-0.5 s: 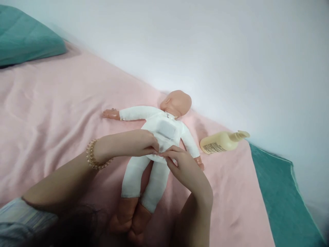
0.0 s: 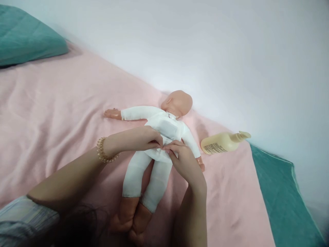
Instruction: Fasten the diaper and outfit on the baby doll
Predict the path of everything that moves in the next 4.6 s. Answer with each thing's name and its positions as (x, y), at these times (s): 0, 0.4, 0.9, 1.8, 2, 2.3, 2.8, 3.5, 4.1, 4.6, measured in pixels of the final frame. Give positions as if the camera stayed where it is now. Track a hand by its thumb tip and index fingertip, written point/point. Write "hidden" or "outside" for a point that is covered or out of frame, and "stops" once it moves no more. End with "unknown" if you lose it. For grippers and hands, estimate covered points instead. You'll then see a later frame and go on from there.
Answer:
left hand: (165, 148)/(161, 148) (168, 144)/(157, 151) (169, 140)/(162, 146) (169, 129)/(166, 135) (168, 125)/(170, 125) (169, 126)/(169, 125) (168, 126)/(169, 122) (168, 126)/(169, 123) (168, 127)/(170, 122) (165, 155)/(162, 154)
right hand: (169, 149)/(159, 152) (169, 148)/(159, 151) (172, 143)/(161, 145) (175, 129)/(173, 124) (173, 127)/(170, 125) (172, 127)/(168, 127) (171, 127)/(170, 124) (170, 128)/(169, 122) (177, 130)/(177, 122) (166, 155)/(159, 159)

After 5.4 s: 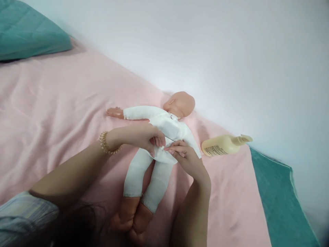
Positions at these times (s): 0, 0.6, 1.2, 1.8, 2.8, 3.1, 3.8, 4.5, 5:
left hand: (164, 157)/(162, 148) (164, 153)/(165, 144) (167, 138)/(157, 140) (168, 127)/(170, 126) (170, 128)/(170, 125) (169, 127)/(171, 123) (168, 127)/(171, 121) (169, 127)/(172, 118) (166, 162)/(160, 161)
right hand: (169, 149)/(162, 150) (172, 144)/(166, 146) (173, 140)/(167, 143) (178, 130)/(174, 127) (174, 129)/(171, 126) (173, 129)/(172, 122) (172, 129)/(171, 122) (182, 133)/(179, 125) (175, 158)/(159, 158)

